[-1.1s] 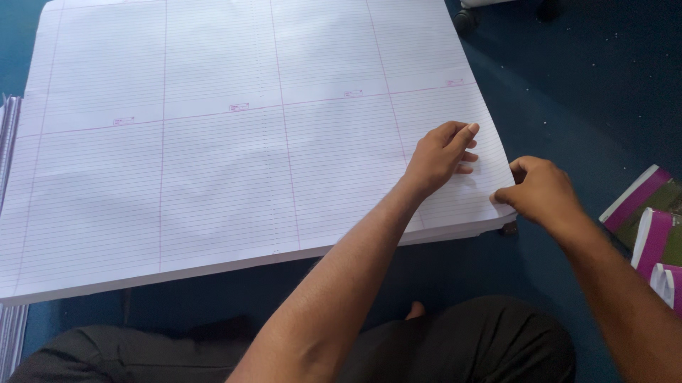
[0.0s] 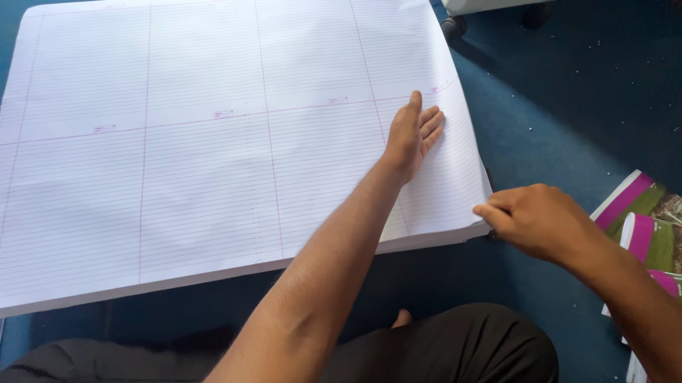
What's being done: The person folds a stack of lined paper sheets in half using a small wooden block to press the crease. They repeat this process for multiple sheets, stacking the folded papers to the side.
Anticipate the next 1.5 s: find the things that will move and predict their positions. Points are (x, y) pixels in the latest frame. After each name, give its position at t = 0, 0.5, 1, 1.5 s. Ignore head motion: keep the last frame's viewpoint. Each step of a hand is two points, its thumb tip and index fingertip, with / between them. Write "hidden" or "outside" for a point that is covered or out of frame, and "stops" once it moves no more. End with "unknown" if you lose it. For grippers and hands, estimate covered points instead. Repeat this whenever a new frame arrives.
bunch of large lined paper sheets: (245, 122) (234, 130) stops
left hand: (416, 94)/(418, 103) (382, 80)/(386, 88) (368, 80)/(383, 88) (371, 80)/(385, 87)
right hand: (479, 211)/(494, 229) (467, 237)/(489, 239) stops

